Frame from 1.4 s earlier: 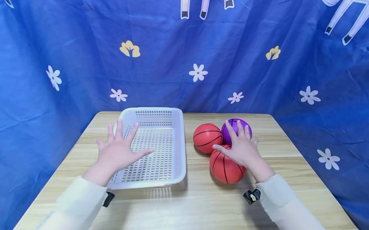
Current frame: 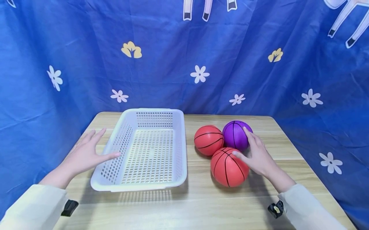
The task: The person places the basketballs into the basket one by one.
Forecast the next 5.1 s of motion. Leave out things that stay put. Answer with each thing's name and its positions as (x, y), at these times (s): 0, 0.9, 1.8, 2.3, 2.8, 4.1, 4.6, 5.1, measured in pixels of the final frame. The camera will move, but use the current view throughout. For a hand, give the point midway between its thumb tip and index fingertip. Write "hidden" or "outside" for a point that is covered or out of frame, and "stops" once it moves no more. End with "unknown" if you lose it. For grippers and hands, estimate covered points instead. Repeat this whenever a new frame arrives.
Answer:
red toy basketball: (229, 167) (229, 167) (229, 167) (230, 168) (231, 161) (185, 132) (164, 129) (152, 124)
left hand: (101, 140) (95, 147) (97, 149) stops
right hand: (230, 140) (229, 154) (226, 165) (225, 165) (229, 158) (183, 127) (160, 124) (146, 118)

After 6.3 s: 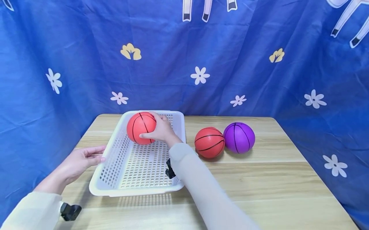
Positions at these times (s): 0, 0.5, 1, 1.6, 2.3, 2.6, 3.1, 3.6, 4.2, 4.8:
right hand: (134, 123) (133, 127) (136, 123) (143, 111) (170, 114) (184, 116) (207, 116) (224, 120) (232, 130) (236, 135)

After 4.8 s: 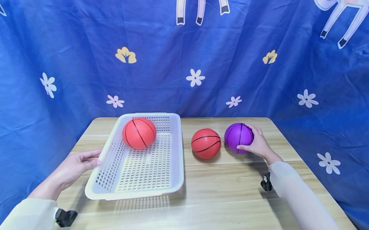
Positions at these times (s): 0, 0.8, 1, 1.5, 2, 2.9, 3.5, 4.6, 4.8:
purple toy basketball: (239, 138) (237, 127) (234, 122) (220, 111) (199, 107) (156, 121) (133, 140) (126, 168) (126, 171)
right hand: (232, 136) (231, 124) (228, 118) (214, 107) (192, 102) (149, 117) (124, 135) (113, 163) (112, 167)

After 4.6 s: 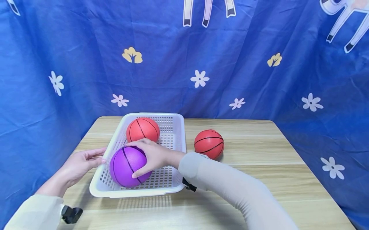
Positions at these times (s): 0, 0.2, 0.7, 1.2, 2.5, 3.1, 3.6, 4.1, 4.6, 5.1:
right hand: (118, 161) (117, 165) (116, 166) (124, 156) (176, 121) (197, 122) (203, 132) (205, 141) (204, 142) (206, 137)

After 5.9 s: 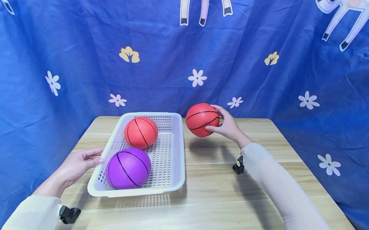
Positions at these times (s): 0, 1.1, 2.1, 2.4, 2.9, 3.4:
red toy basketball: (202, 120) (166, 132) (161, 144) stops
left hand: (93, 155) (93, 154) (93, 154) (93, 154) (93, 154) (97, 135)
right hand: (198, 117) (159, 128) (151, 140) (153, 143) (155, 142) (169, 132)

